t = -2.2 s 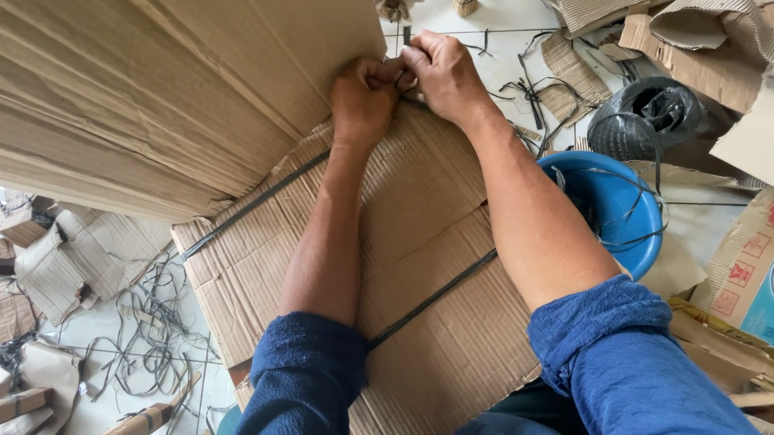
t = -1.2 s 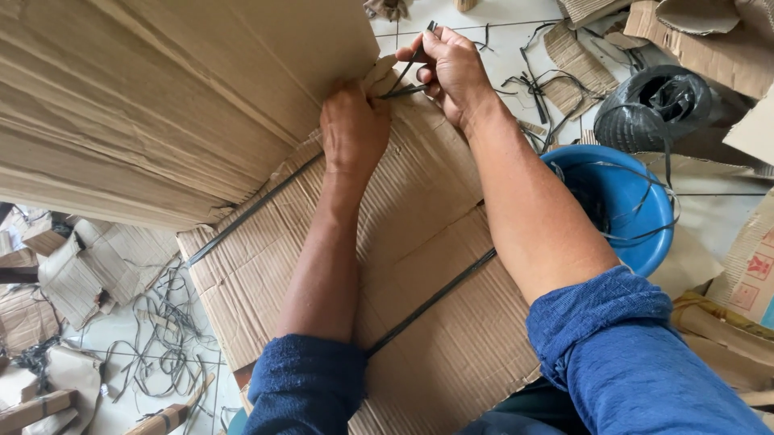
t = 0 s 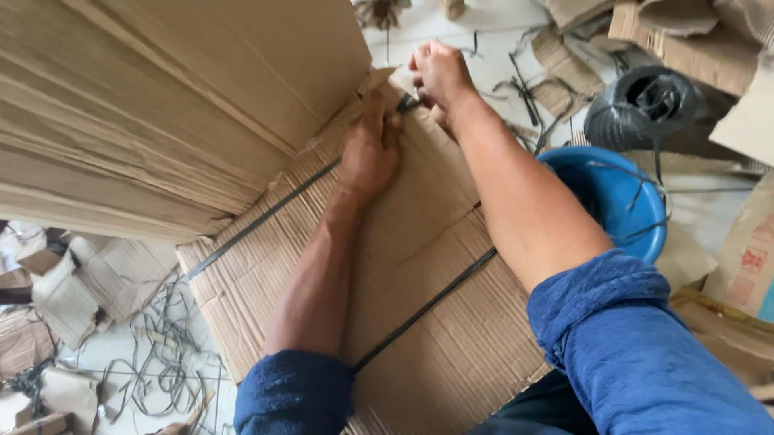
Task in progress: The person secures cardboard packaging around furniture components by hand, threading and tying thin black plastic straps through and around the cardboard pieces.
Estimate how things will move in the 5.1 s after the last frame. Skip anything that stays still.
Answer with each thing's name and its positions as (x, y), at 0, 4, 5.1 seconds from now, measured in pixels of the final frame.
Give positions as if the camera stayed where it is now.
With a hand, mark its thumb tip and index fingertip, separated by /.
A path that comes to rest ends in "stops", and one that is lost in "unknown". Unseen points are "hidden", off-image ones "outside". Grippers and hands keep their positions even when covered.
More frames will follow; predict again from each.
left hand: (392, 117)/(388, 109) outside outside

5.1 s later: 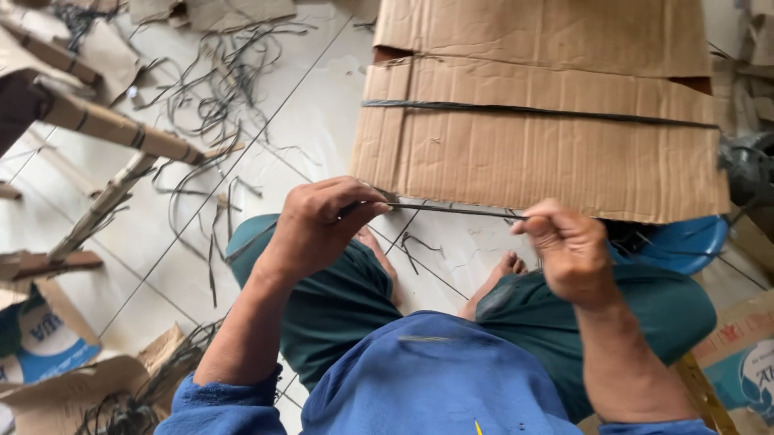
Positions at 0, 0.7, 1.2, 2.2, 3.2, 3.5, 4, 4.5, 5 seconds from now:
cardboard-wrapped wooden chair: (538, 85) (538, 85) (538, 85) (538, 85) (539, 74) (546, 70) (538, 82) (488, 71) (497, 51)
thin black plastic strap: (453, 210) (554, 121) (540, 135) (560, 122) (572, 42) (571, 41) (574, 36) (462, 147) (500, 145)
left hand: (386, 207)/(380, 202) (376, 91)/(369, 95) (350, 113)/(352, 106) (372, 121)/(390, 124) (323, 90)/(349, 100) (300, 90)/(322, 96) (276, 142)/(289, 140) (309, 147)/(311, 141) (343, 101)/(330, 91)
right hand: (531, 219)/(517, 234) (766, 145)/(747, 155) (742, 182)/(730, 193) (762, 178)/(760, 193) (488, 209)/(495, 187) (420, 125)/(420, 107) (463, 165)/(461, 180) (536, 188)/(518, 199) (573, 191)/(558, 199)

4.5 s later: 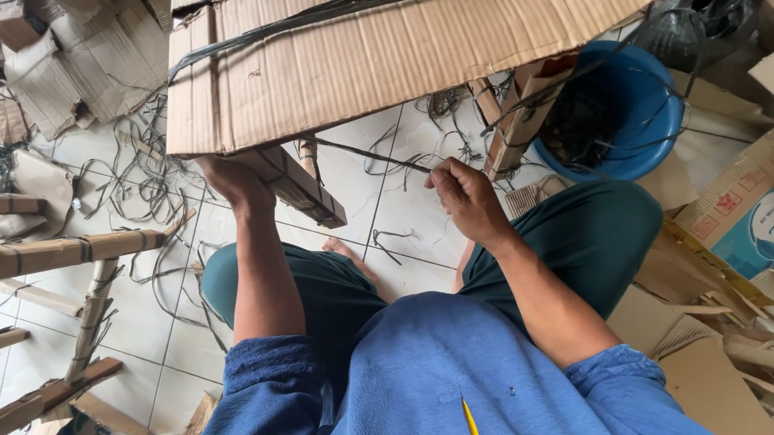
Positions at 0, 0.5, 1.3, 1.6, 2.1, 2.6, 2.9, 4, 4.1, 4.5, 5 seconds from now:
cardboard-wrapped wooden chair: (375, 54) (366, 38) (378, 15) (378, 15) (378, 15) (378, 15) (378, 15) (394, 0) (391, 12) (393, 35) (380, 61)
thin black plastic strap: (363, 152) (387, 143) (428, 11) (423, 11) (413, 12) (408, 28) (395, 30) (434, 18) (438, 25) (452, 53) (408, 121)
left hand: (226, 210)/(230, 200) (219, 166)/(210, 156) (377, 197)/(359, 178) (441, 125)/(456, 130) (433, 104)/(446, 106) (498, 92)/(509, 91) (492, 99)/(494, 109) (478, 105)/(514, 40) (476, 117)/(511, 54) (471, 139)/(506, 89) (462, 178)/(500, 126)
right hand: (437, 173)/(427, 188) (471, 163)/(464, 173) (486, 161)/(479, 173) (519, 146)/(512, 144) (545, 118)/(565, 66) (565, 65)/(551, 67) (543, 64)/(523, 74) (615, 65)/(605, 64) (639, 52)/(624, 46) (667, 31)/(643, 37) (646, 65)/(625, 70)

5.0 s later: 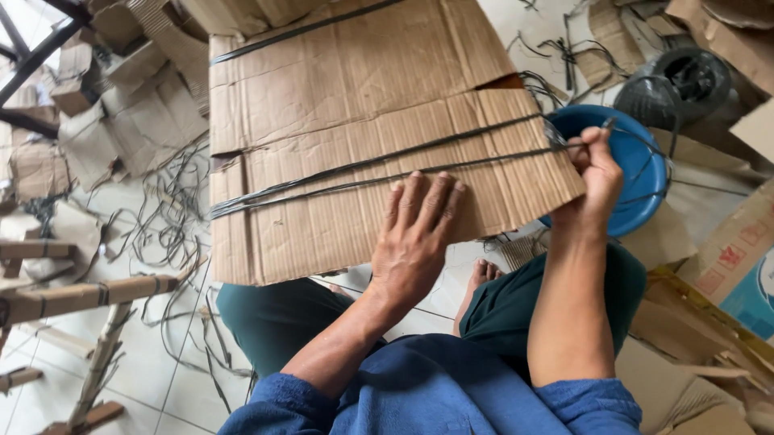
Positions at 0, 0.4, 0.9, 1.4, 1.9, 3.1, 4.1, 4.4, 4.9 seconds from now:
cardboard-wrapped wooden chair: (363, 127) (369, 138) stops
thin black plastic strap: (393, 176) (396, 192) (417, 188) (401, 179) (371, 123) (437, 91) (376, 106) stops
left hand: (433, 232)/(463, 187) (460, 255)/(466, 203) (405, 195)/(400, 161) (398, 185)/(397, 177) (221, 158)/(226, 165) (429, 80)/(434, 71) (523, 42)/(515, 53) (533, 66)/(527, 67) (528, 57)/(510, 71)
right hand: (605, 131)/(586, 135) (605, 151)/(591, 157) (600, 136)/(582, 151) (572, 83)/(565, 107) (537, 56)/(534, 82) (579, 37)/(564, 57) (604, 19)/(575, 38) (564, 23)/(540, 43) (534, 34)/(527, 58)

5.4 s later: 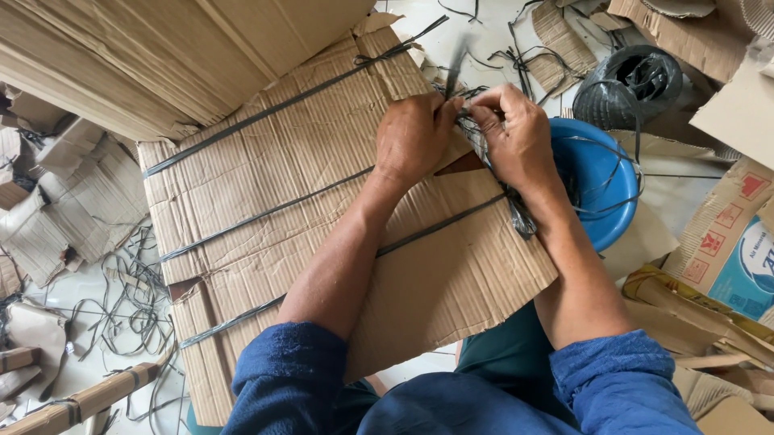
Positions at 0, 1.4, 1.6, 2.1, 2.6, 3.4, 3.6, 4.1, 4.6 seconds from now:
thin black plastic strap: (321, 191) (319, 186) (319, 195) (305, 197) (316, 192) (312, 195) (320, 196) (331, 192) (326, 184)
left hand: (454, 106)/(438, 127) (453, 108)/(456, 109) (440, 101)/(441, 105) (434, 151)/(454, 120) (469, 118)/(467, 125) (435, 108)/(442, 130) (453, 111)/(450, 135) (435, 142)/(439, 148) (482, 75)/(478, 92)
right hand: (471, 105)/(473, 109) (455, 115)/(455, 107) (447, 131)/(449, 122) (461, 115)/(452, 138) (463, 118)/(462, 136) (494, 108)/(489, 130) (503, 89)/(492, 118) (489, 79)/(485, 109) (491, 88)/(479, 101)

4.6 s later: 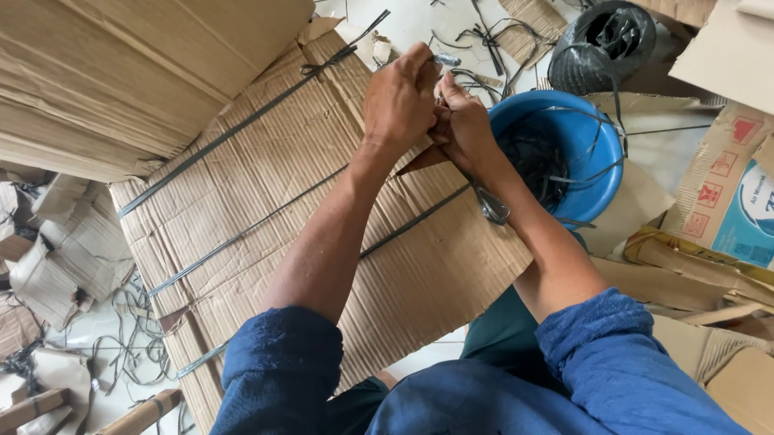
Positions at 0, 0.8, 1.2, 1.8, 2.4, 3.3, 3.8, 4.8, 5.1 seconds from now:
thin black plastic strap: (296, 197) (274, 213) (294, 199) (295, 197) (300, 198) (297, 198) stops
left hand: (430, 64)/(430, 81) (436, 87)/(432, 110) (419, 97)/(427, 106) (435, 110)/(424, 127) (422, 103)/(427, 120) (426, 101)/(428, 101) (404, 108)/(421, 101) (415, 123)/(410, 99) (405, 124)/(405, 102)
right hand: (445, 75)/(436, 89) (447, 68)/(434, 81) (448, 70)/(442, 73) (444, 60)/(442, 43) (431, 96)/(438, 78) (431, 114)/(427, 118) (426, 122)/(421, 119) stops

